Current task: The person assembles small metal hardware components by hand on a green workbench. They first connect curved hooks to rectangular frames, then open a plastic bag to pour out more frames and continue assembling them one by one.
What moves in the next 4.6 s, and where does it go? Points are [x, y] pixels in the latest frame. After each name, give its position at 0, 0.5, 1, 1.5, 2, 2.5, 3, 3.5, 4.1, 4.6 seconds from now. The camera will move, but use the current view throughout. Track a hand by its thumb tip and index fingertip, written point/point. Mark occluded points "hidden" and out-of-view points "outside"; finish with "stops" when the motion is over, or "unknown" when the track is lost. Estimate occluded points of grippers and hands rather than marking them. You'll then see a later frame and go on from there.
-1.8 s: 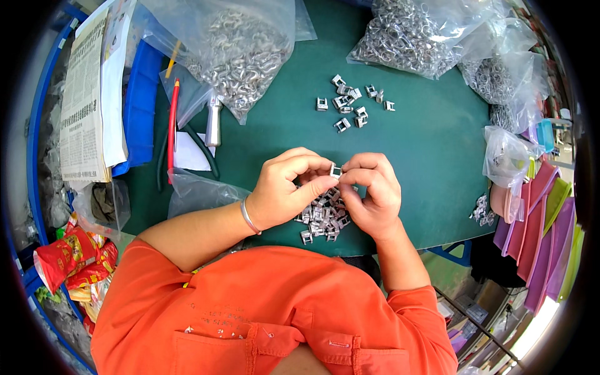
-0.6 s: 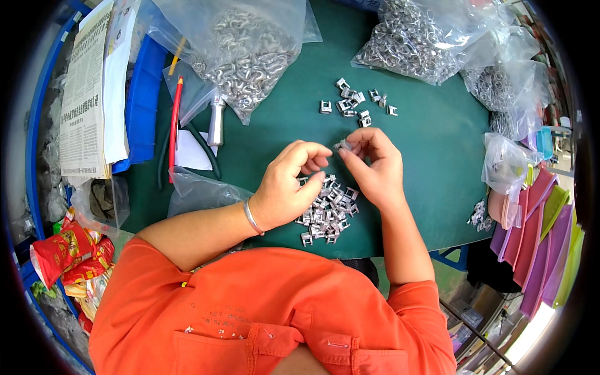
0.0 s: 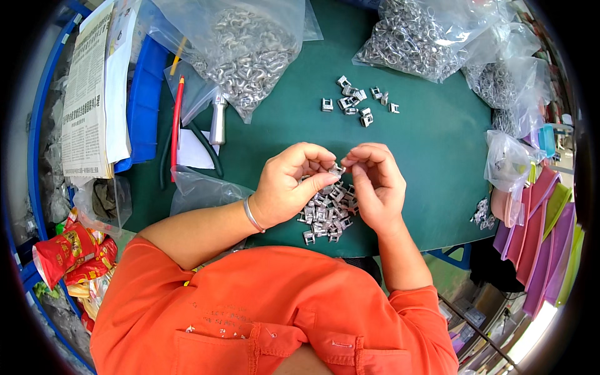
small rectangular metal frame: [367, 120] [367, 120] [360, 132] [338, 170] [328, 184] hidden hidden hidden hidden hidden
small rectangular metal frame: [366, 112] [366, 112] [366, 112] [366, 112] [366, 112] [354, 133] [338, 170] [333, 177] hidden hidden
small rectangular metal frame: [351, 111] [351, 111] [351, 111] [351, 111] [351, 111] [351, 111] [351, 111] [351, 111] [335, 147] [336, 164]
left hand: [332, 176]/[331, 164] [323, 184]/[334, 178] [326, 179]/[335, 164] [327, 174]/[328, 165] [319, 172]/[329, 160] [322, 174]/[331, 160] [331, 174]/[333, 164] [314, 173]/[323, 179] [331, 169]/[326, 142] [328, 171]/[333, 155]
right hand: [354, 167]/[354, 152] [348, 180]/[350, 175] [363, 144]/[369, 134] [344, 175]/[343, 157] [342, 184]/[347, 177] [358, 141]/[362, 132] [344, 174]/[349, 164] [339, 184]/[340, 179] [342, 154]/[346, 145] [348, 171]/[353, 161]

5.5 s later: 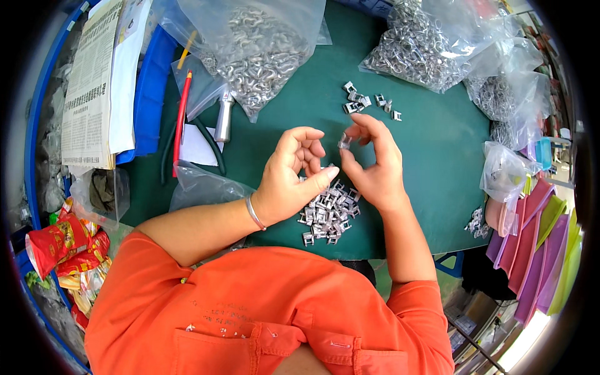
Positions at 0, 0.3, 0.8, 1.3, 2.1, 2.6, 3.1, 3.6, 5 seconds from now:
small rectangular metal frame: [345, 142] [337, 161] [333, 167] [333, 169] hidden hidden hidden hidden hidden
small rectangular metal frame: [350, 108] [350, 108] [354, 130] [358, 151] [343, 152] [332, 152] [336, 165] hidden hidden
small rectangular metal frame: [358, 106] [358, 106] [364, 130] [368, 152] hidden hidden hidden [362, 158] [342, 178]
small rectangular metal frame: [365, 101] [365, 101] [370, 122] [375, 140] stops
small rectangular metal frame: [354, 97] [354, 97] [360, 119] [365, 140] stops
left hand: [331, 173]/[324, 138] [330, 167]/[334, 156] [326, 172]/[330, 152] [319, 182]/[334, 184] [321, 162]/[324, 143] [318, 155]/[316, 131] [328, 174]/[330, 159] [323, 168]/[326, 153] [338, 187]/[337, 172]
right hand: [344, 151]/[350, 117] [342, 167]/[354, 137] [364, 124]/[351, 107] [379, 154]/[378, 144] [357, 164]/[356, 156] [333, 160]/[341, 149] [355, 169]/[357, 159] [366, 167]/[368, 158] [342, 189]/[356, 175]

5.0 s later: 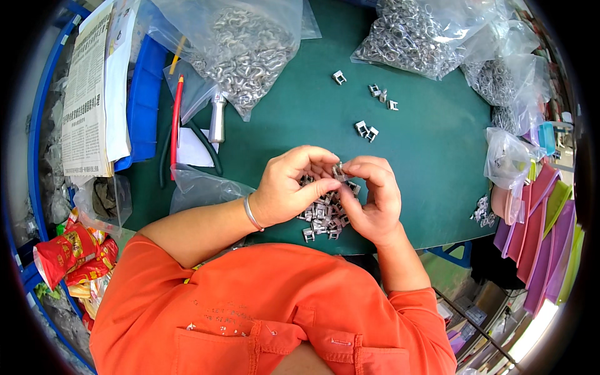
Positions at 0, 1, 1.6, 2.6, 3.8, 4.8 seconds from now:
small rectangular metal frame: [371, 134] [371, 138] [336, 173] hidden hidden hidden
small rectangular metal frame: [361, 128] [361, 128] [361, 128] [357, 137] [338, 167] hidden
small rectangular metal frame: [375, 90] [375, 90] [375, 90] [375, 90] [345, 121] [340, 127]
small rectangular metal frame: [383, 96] [383, 96] [383, 96] [383, 96] [353, 130] [348, 146]
small rectangular metal frame: [393, 105] [393, 105] [393, 105] [393, 105] hidden [341, 169]
left hand: [335, 181]/[334, 166] [326, 180]/[332, 176] [333, 179]/[332, 155] [320, 170]/[328, 150] [326, 175]/[322, 145] [333, 181]/[331, 165]
right hand: [340, 183]/[352, 168] [370, 141]/[376, 130] [345, 176]/[348, 160] [354, 142]/[366, 124] [366, 137]/[359, 122] [340, 182]/[350, 159]

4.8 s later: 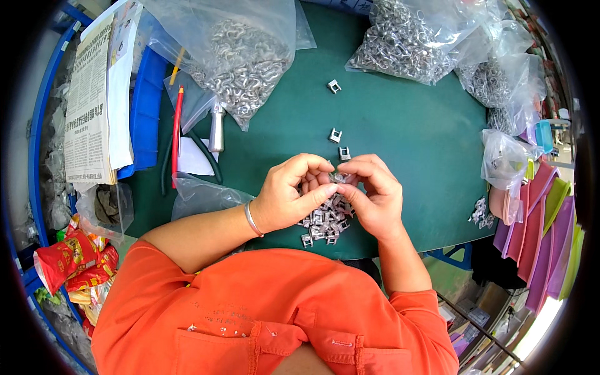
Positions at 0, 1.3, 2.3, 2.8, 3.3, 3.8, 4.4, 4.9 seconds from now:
pile of small metal frames: [326, 217] [326, 217] [326, 217] [326, 217] [326, 217] [326, 217] [326, 217] [316, 202]
small rectangular metal frame: [336, 135] [336, 135] [336, 141] [328, 164] hidden hidden hidden hidden
small rectangular metal frame: [344, 154] [344, 175] hidden hidden hidden hidden hidden hidden
small rectangular metal frame: [334, 86] [334, 86] [334, 86] [334, 86] [334, 91] [353, 161] [342, 197] hidden
left hand: [329, 188]/[328, 172] [328, 183]/[327, 172] [315, 174]/[314, 142] [321, 170]/[323, 159] [324, 176]/[322, 155] [326, 178]/[324, 156] [327, 191]/[328, 185] [310, 163]/[311, 147]
right hand: [336, 188]/[346, 166] [343, 184]/[363, 158] [341, 148]/[343, 140] [334, 174]/[340, 146] [336, 93]/[337, 81] [346, 170]/[352, 156] [340, 201]/[362, 181] [309, 234]/[308, 204]

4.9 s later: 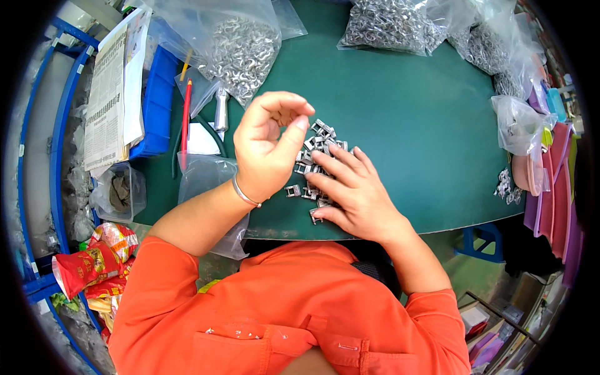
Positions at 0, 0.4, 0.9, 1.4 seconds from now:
clear empty plastic bag: [212, 192] [212, 192] [257, 220] [317, 211]
pile of small metal frames: [319, 169] [343, 150] [340, 156] [336, 158]
left hand: [304, 121]/[299, 101] [221, 64]/[214, 24] [239, 217]/[229, 198] [288, 244]/[293, 236]
right hand: [318, 211]/[314, 177] [284, 186]/[287, 159] [285, 203]/[282, 199] [363, 181]/[355, 159]

